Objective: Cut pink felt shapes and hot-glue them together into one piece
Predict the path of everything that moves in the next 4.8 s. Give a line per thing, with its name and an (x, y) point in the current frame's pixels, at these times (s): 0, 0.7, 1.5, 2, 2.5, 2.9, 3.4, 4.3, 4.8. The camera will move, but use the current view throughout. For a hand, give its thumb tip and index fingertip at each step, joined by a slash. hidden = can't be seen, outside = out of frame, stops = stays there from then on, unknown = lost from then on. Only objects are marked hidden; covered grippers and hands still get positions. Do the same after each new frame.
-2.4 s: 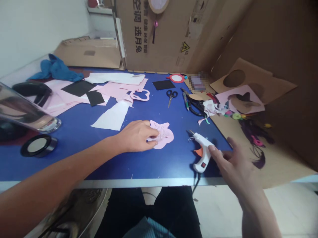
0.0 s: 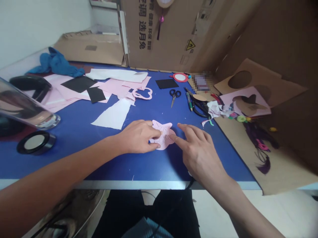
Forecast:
left hand: (156, 143)/(157, 141) (157, 144)/(157, 141) (156, 143)/(157, 140) (155, 145)/(157, 140) (157, 147)/(159, 143) (157, 147)/(160, 142) (155, 149)/(159, 143) (159, 155)/(165, 147) (153, 151)/(161, 145)
right hand: (187, 144)/(171, 136) (179, 146)/(167, 139) (176, 144)/(165, 137) (177, 142)/(166, 135) (178, 143)/(166, 136) (177, 143)/(165, 135) (177, 143)/(166, 136) (179, 141)/(168, 136) (174, 141)/(164, 137)

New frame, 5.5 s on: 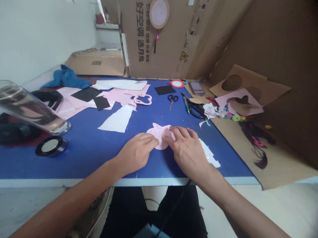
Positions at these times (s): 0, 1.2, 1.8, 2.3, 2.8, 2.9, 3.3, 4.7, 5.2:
right hand: (173, 141)/(164, 138) (172, 135)/(163, 130) (177, 133)/(167, 129) (167, 132)/(158, 129) (176, 135)/(165, 131) (176, 134)/(166, 131) (181, 138)/(169, 134) (176, 141)/(165, 136) (174, 141)/(165, 137)

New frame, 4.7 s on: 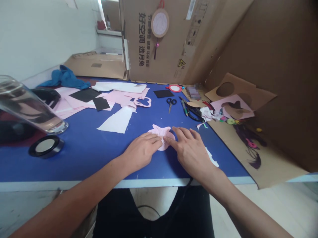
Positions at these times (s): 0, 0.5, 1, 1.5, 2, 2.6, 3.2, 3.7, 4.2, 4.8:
white hot glue gun: (210, 156) (210, 156) (210, 156) (210, 156) (204, 155) (210, 154) (223, 153) (213, 150) (197, 142) (196, 143)
layered pink felt cutout: (161, 138) (161, 138) (161, 138) (161, 138) (161, 138) (161, 138) (161, 138) (160, 136) (154, 133) (152, 133)
left hand: (152, 146)/(164, 145) (146, 146)/(160, 143) (149, 148)/(162, 147) (149, 148)/(164, 146) (198, 175)/(191, 171) (198, 171)/(194, 174) (154, 136)/(164, 138) (154, 140)/(162, 141) (153, 139)/(156, 139) (156, 139)/(156, 141)
right hand: (176, 142)/(165, 138) (174, 142)/(165, 139) (175, 142)/(165, 139) (213, 155)/(215, 142) (218, 159)/(220, 150) (214, 169)/(198, 167) (218, 164)/(205, 159) (206, 157)/(199, 168) (192, 146)/(188, 156) (190, 148)/(185, 155)

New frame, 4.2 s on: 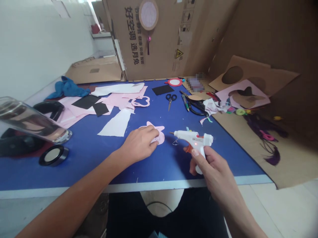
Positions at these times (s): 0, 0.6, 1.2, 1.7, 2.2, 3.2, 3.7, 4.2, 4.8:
white hot glue gun: (196, 141) (195, 142) (193, 142) (189, 143) (179, 145) (176, 146) (176, 146) (187, 145) (188, 145)
right hand: (191, 146)/(188, 156) (189, 148)/(186, 155) (188, 148)/(185, 155) (186, 150)/(185, 159) (177, 153)/(177, 158) (175, 153)/(176, 158) (176, 153)/(177, 159) (186, 151)/(183, 156) (187, 151)/(183, 157)

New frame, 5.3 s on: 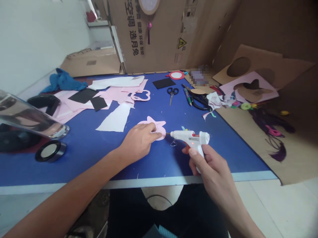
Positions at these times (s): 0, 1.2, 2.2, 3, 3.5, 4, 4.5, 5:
left hand: (149, 136)/(162, 136) (157, 134)/(155, 136) (140, 122)/(147, 122) (153, 134)/(155, 134) (158, 133)/(158, 134) (158, 132)/(157, 136) (157, 131)/(158, 134) (156, 129)/(158, 133)

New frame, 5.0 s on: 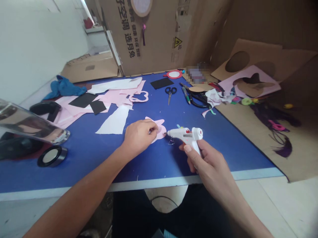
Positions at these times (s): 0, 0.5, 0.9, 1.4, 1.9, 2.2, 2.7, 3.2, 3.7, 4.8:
white hot glue gun: (189, 136) (180, 133) (178, 132) (179, 130) (181, 134) (184, 135) (193, 133) (194, 133) stops
left hand: (155, 130)/(157, 134) (154, 130)/(156, 133) (154, 130)/(157, 133) (154, 130)/(156, 134) (154, 130)/(157, 134) (154, 131)/(158, 133) (152, 132)/(159, 134) (150, 135)/(158, 137) (152, 136)/(159, 136) (147, 131)/(159, 132)
right hand: (184, 144)/(183, 152) (177, 140)/(184, 152) (175, 140)/(188, 153) (177, 138)/(179, 145) (178, 142)/(186, 154) (180, 142)/(184, 152) (188, 138)/(187, 146) (190, 140)/(188, 147) (191, 140)/(189, 148) (191, 140)/(188, 146)

